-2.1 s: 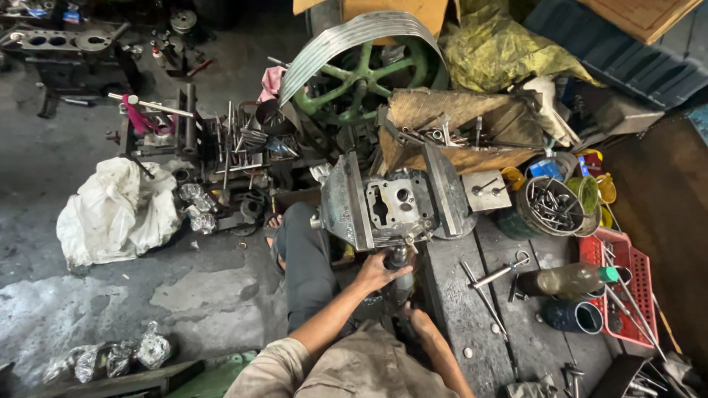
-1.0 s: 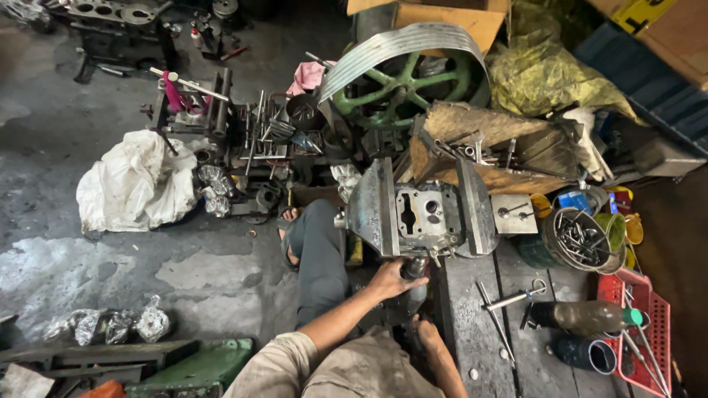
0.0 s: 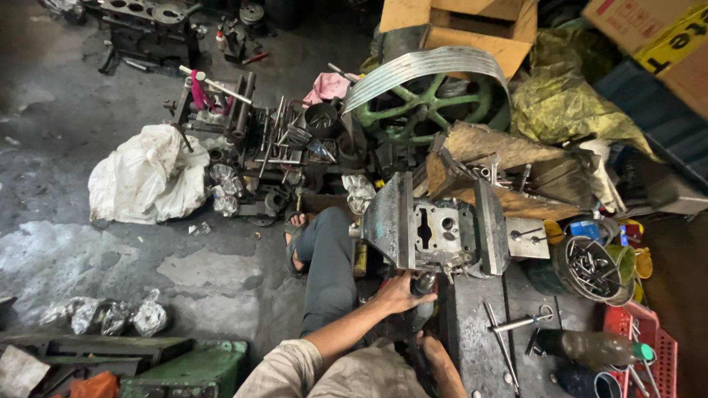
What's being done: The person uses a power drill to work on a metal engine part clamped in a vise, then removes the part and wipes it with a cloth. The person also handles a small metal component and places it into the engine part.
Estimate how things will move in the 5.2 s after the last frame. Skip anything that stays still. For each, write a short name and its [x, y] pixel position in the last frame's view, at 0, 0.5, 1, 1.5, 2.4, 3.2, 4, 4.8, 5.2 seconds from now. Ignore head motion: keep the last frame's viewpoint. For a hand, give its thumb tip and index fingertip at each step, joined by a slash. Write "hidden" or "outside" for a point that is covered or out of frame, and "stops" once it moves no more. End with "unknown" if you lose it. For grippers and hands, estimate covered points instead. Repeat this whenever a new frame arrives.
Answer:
right hand: [415, 333]/[405, 338] [415, 329]/[405, 336] [414, 327]/[404, 337] [416, 328]/[407, 341] [417, 328]/[409, 341] [417, 326]/[406, 336] [419, 320]/[406, 331] [419, 330]/[414, 321] [418, 329]/[413, 323]

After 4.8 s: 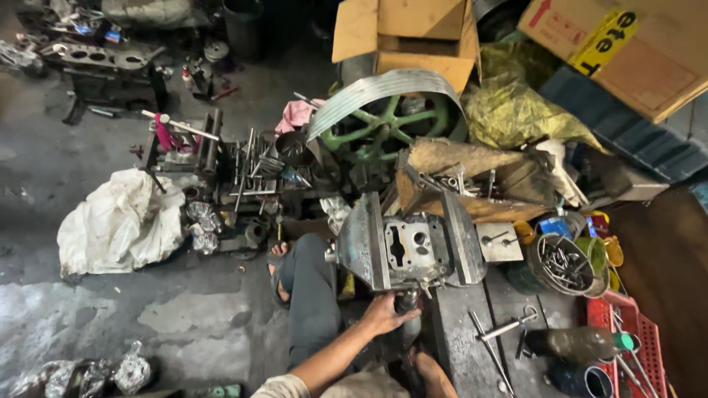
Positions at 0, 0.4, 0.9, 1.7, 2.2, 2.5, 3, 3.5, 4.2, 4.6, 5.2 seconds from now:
right hand: [407, 345]/[401, 336] [406, 344]/[401, 338] [403, 345]/[396, 338] [402, 343]/[396, 342] [404, 343]/[398, 352] [403, 344]/[397, 350] [403, 342]/[396, 356] [403, 340]/[397, 348] [405, 343]/[397, 358] stops

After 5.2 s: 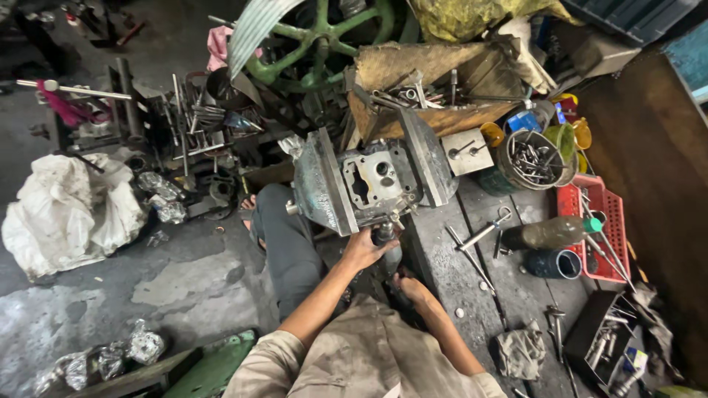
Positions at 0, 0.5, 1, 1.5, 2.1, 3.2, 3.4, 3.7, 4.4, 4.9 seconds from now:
right hand: [392, 274]/[389, 287] [393, 276]/[389, 279] [394, 279]/[393, 275] [393, 265]/[385, 274] [392, 274]/[394, 271] [392, 276]/[401, 268] [393, 276]/[400, 268] [393, 275]/[388, 276] [393, 271]/[386, 272] [392, 272]/[391, 267]

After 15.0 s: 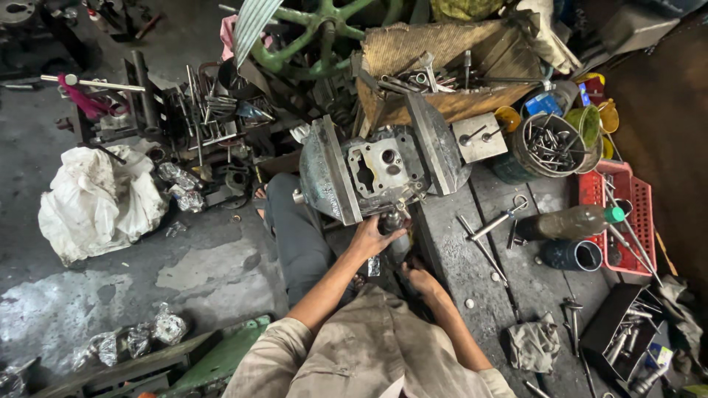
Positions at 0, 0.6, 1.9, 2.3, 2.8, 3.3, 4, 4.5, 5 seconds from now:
dark grey power drill: [399, 244] [401, 243] [398, 244] [398, 242] [398, 247] [404, 266] [441, 268] [451, 270] [486, 291]
left hand: [404, 232]/[389, 208] [405, 232]/[391, 209] [405, 232]/[391, 212] [405, 232]/[391, 209] [406, 236]/[392, 212] [411, 257]/[408, 235] [465, 257]/[469, 220] [475, 261]/[477, 230] [447, 266]/[450, 248]
right hand: [403, 264]/[406, 257] [403, 264]/[404, 257] [401, 263]/[399, 255] [400, 263]/[406, 253] [401, 264]/[400, 260] [398, 281]/[409, 272] [434, 288]/[431, 262] [436, 292]/[437, 268] [461, 324]/[455, 311]

